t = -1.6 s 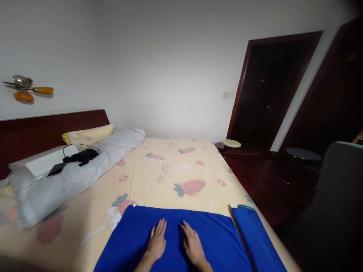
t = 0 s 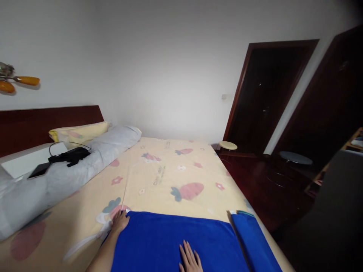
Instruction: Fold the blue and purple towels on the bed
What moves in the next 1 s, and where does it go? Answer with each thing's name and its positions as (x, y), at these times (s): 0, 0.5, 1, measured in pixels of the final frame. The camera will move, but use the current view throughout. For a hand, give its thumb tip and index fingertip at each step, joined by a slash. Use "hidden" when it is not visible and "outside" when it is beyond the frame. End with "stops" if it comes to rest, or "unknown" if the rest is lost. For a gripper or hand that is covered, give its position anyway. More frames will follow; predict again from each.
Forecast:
left hand: (126, 216)/(126, 214) (128, 216)/(125, 208) (166, 233)/(167, 219)
right hand: (180, 262)/(179, 245) (180, 264)/(178, 245) (176, 235)/(177, 222)

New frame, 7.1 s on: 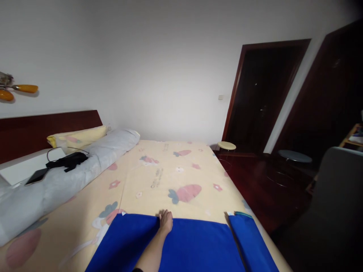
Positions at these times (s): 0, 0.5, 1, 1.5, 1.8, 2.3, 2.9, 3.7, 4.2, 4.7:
blue towel with white tag: (172, 249) (171, 251) (168, 249) (173, 227) (172, 221) (173, 219) (171, 219) (173, 228) (174, 244) (176, 260)
left hand: (171, 220)/(173, 218) (175, 213)/(172, 214) (158, 195)/(156, 195) (144, 188)/(141, 186) (139, 188)/(138, 186) (140, 195)/(138, 191) (141, 188)/(139, 189) (139, 247)/(141, 252) unknown

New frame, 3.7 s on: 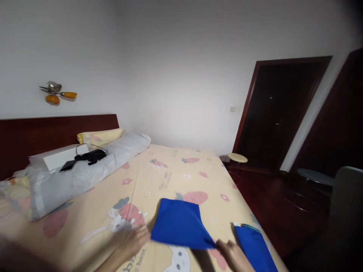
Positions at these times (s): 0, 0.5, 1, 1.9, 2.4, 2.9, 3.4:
blue towel with white tag: (180, 224) (180, 241) (180, 258) (180, 253) (180, 253) (180, 252) (180, 245)

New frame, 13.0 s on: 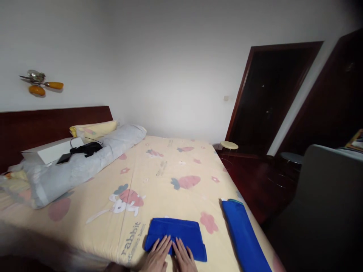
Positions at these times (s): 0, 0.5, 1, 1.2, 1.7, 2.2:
left hand: (160, 265)/(173, 241) (148, 251)/(159, 236) (143, 247)/(151, 238) (143, 241)/(149, 234) (168, 258)/(174, 236) (155, 250)/(162, 233)
right hand: (178, 258)/(173, 243) (202, 260)/(193, 241) (201, 251)/(197, 244) (200, 247)/(199, 238) (177, 256)/(174, 238) (196, 253)/(191, 236)

